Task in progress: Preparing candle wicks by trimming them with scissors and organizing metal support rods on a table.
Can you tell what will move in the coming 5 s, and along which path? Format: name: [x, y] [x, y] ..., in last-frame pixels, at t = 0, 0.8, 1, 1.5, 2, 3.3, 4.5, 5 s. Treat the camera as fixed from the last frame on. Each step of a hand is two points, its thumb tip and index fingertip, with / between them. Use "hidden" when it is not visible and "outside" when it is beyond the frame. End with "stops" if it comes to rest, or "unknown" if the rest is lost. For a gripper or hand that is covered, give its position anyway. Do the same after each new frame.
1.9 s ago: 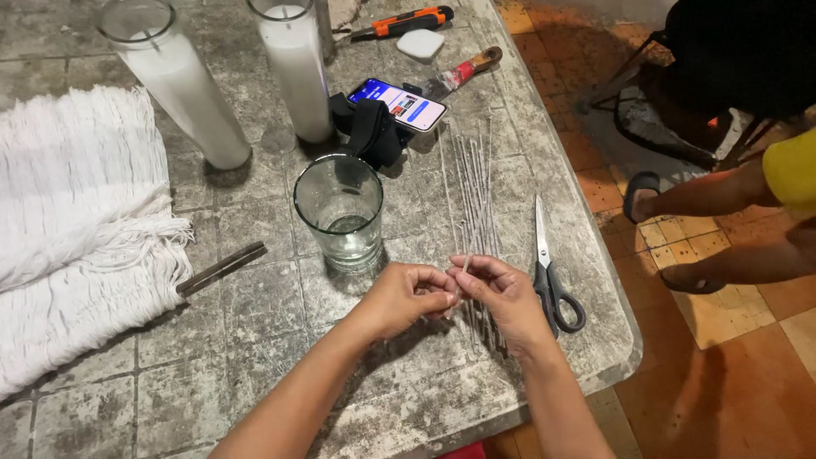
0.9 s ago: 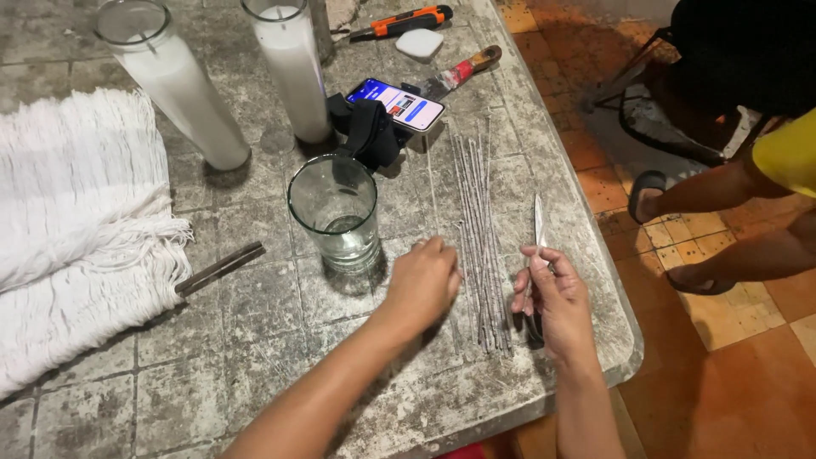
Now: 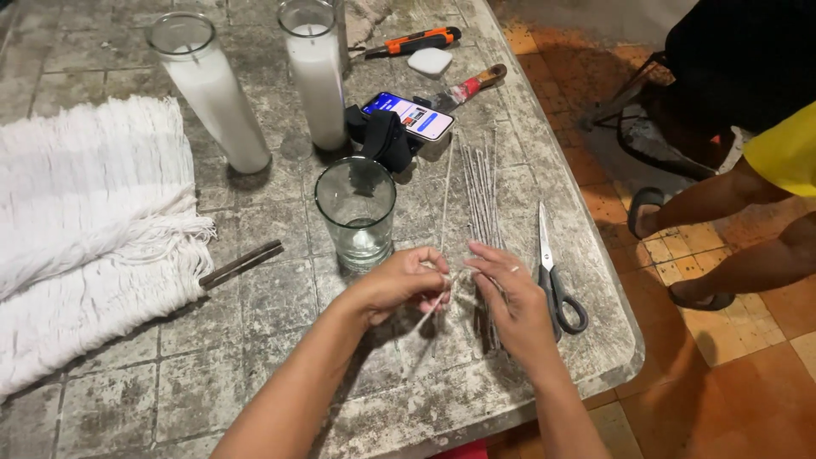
short waxed wick: [469, 272] [447, 298] [431, 314] [396, 324] [398, 320] [372, 320] [391, 320] [382, 362]
waxed wick: [432, 307] [407, 275] [400, 291] [373, 295] [373, 301] [364, 309] [389, 325] [378, 365]
left hand: [443, 287]/[443, 274] [414, 288]/[423, 272] [406, 289]/[415, 273] [373, 304]/[378, 290] [364, 309]/[373, 287] [356, 311]/[355, 309] [342, 319]/[341, 258] [337, 326]/[344, 324]
right hand: [478, 277]/[466, 264] [453, 294]/[437, 284] [428, 299]/[417, 286] [394, 315]/[379, 316] [396, 309]/[378, 307] [372, 345]/[353, 340] [397, 366]/[385, 362] [404, 403]/[387, 396]

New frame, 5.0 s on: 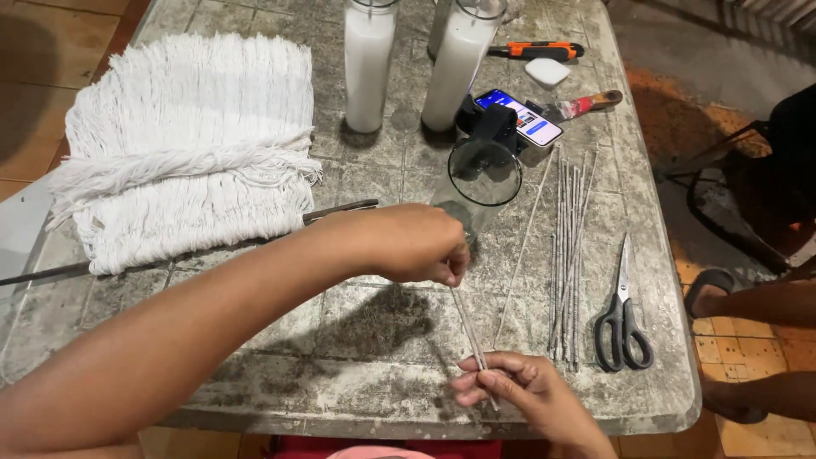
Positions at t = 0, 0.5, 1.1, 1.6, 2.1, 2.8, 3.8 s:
black-handled scissors: [622, 303] [622, 303] [622, 303] [622, 303] [626, 289] [417, 362] [376, 326]
short waxed wick: [473, 334] [474, 332] [472, 318] [608, 344] [745, 371] [558, 329] [445, 323]
waxed wick: [469, 337] [470, 334] [470, 324] [602, 349] [734, 374] [554, 328] [439, 307]
left hand: [449, 287]/[451, 289] [448, 287]/[443, 288] [447, 270]/[436, 277] [497, 268]/[505, 243] [642, 286]/[632, 331] [403, 406]/[406, 393] [367, 373]/[383, 354]
right hand: [480, 379]/[461, 369] [484, 373]/[462, 367] [479, 364]/[459, 352] [584, 341]/[559, 335] [725, 411]/[715, 378] [560, 353]/[560, 347] [475, 345]/[468, 328]

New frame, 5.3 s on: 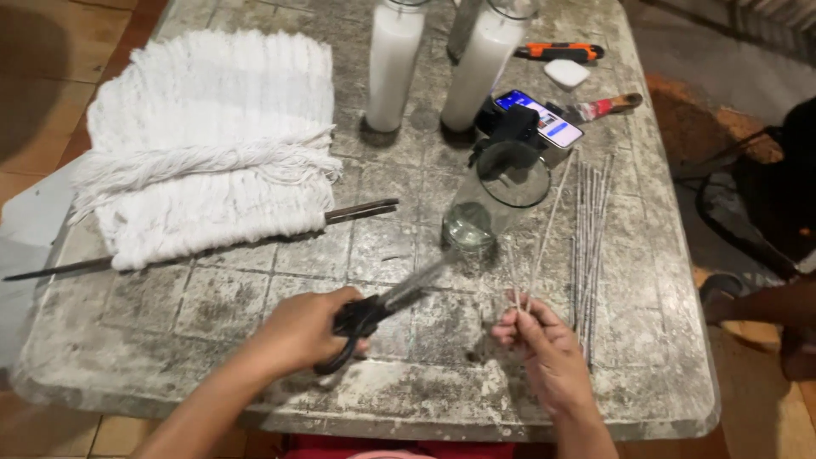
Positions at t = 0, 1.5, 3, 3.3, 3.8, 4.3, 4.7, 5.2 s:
short waxed wick: [527, 300] [517, 348] [626, 378] [621, 375] [532, 360] [529, 354] [549, 349] [545, 353]
waxed wick: [516, 293] [508, 342] hidden hidden [477, 353] stops
waxed wick: hidden hidden hidden hidden [540, 325] [535, 319] [557, 326] [549, 335]
left hand: [368, 350]/[366, 307] [507, 397]/[534, 305] [570, 283]/[568, 279] [561, 298]/[558, 300] [554, 297]/[558, 285] [544, 305]/[543, 286] [550, 403]/[579, 304] [541, 413]/[578, 326]
right hand: [522, 318]/[513, 293] [508, 346]/[492, 322] [648, 358]/[624, 340] [640, 354]/[617, 337] [548, 345]/[529, 337] [532, 343]/[507, 325] [546, 344]/[534, 332] [527, 368]/[507, 362]

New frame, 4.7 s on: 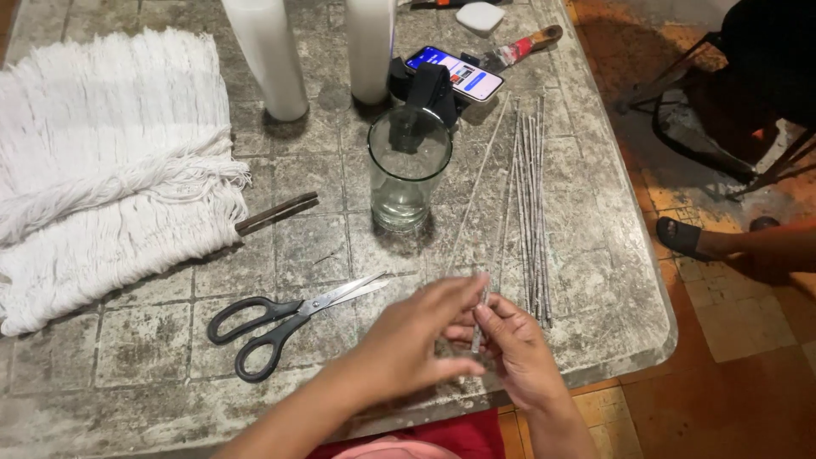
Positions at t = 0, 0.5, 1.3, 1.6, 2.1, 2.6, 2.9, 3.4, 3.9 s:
black-handled scissors: [300, 312] [300, 312] [300, 312] [300, 312] [300, 312] [291, 316] [288, 318] [288, 334] [299, 315]
short waxed wick: [481, 319] [472, 326] [418, 347] [415, 345] [405, 341] [410, 279] [400, 274] [388, 290] [371, 286]
waxed wick: [486, 293] [473, 307] [416, 345] [412, 343] [399, 332] [400, 262] [392, 261] [382, 284] [362, 282]
left hand: [480, 378]/[492, 271] [473, 390]/[479, 300] [376, 310]/[378, 304] [377, 307]/[377, 304] [363, 277]/[350, 286] [231, 363]/[275, 292] [222, 371]/[256, 291] [261, 399]/[276, 384] [278, 376]/[305, 357]
right hand: [476, 314]/[464, 305] [465, 343]/[445, 340] [438, 385]/[421, 387] [434, 381]/[420, 385] [406, 363]/[388, 366] [420, 320]/[415, 299] [412, 316]/[412, 286] [408, 323]/[398, 290] [409, 301]/[390, 280]

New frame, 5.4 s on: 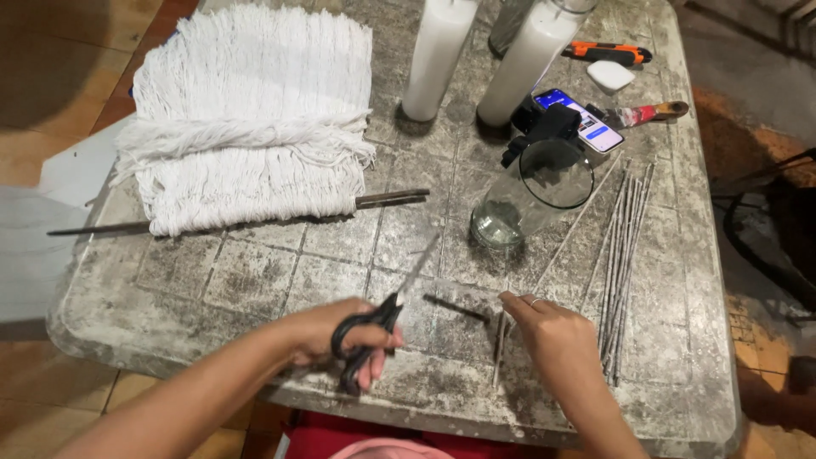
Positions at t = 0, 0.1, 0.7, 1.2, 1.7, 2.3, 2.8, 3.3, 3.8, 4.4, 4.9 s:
black-handled scissors: [390, 307] [397, 311] [387, 285] stops
short waxed wick: [472, 289] [484, 288] [542, 299] [565, 296] [530, 332] [554, 349] [562, 347] [565, 338] [565, 343] [608, 371] [641, 392]
waxed wick: [464, 287] [477, 285] [541, 295] [563, 292] [531, 322] [577, 326] [575, 333] [576, 331] [578, 332] [507, 313] [502, 347]
left hand: [401, 346]/[401, 355] [402, 353]/[392, 368] [445, 199]/[459, 189] [464, 181]/[466, 189] [519, 295]/[521, 292] [580, 328]/[578, 315] [574, 411]/[598, 299] [551, 392]/[585, 311] [545, 394]/[586, 320] [503, 315]/[504, 300] [553, 271]/[565, 263]
right hand: [523, 310]/[502, 296] [517, 310]/[510, 296] [547, 336]/[533, 318] [555, 328]/[543, 321] [537, 323]/[519, 312] [560, 344]/[538, 325] [565, 344]/[545, 333] [554, 349]/[536, 332] [551, 355]/[531, 347] [599, 355]/[569, 343] [666, 378]/[645, 364]

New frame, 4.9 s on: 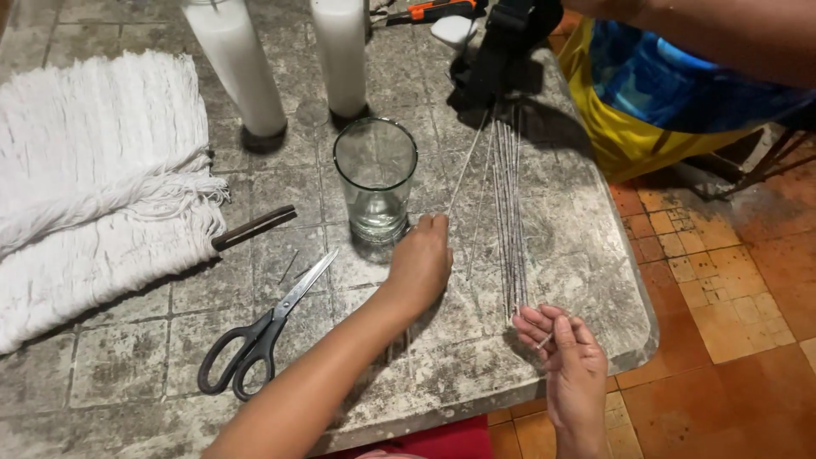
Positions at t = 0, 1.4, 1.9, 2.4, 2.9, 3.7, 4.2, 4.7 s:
short waxed wick: [544, 340] [548, 293] [564, 298] [538, 277] [505, 298] [445, 337] [436, 345] [444, 343]
waxed wick: hidden hidden [510, 247] [471, 265] [392, 270] [436, 303] [429, 313] [440, 324]
bunch of thin waxed wicks: [511, 214] [509, 197] [481, 212] stops
left hand: [435, 249]/[444, 238] [514, 253]/[498, 246] [501, 261]/[493, 262] [453, 277]/[460, 285] [397, 291]/[393, 285] [433, 314]/[434, 287] [434, 291]/[428, 286] [443, 398]/[443, 305]
right hand: [561, 320]/[543, 311] [548, 305]/[530, 306] [562, 308]/[540, 309] [536, 294]/[518, 289] [466, 292]/[456, 289] [440, 347]/[427, 337] [426, 358]/[406, 346] [440, 345]/[424, 327]

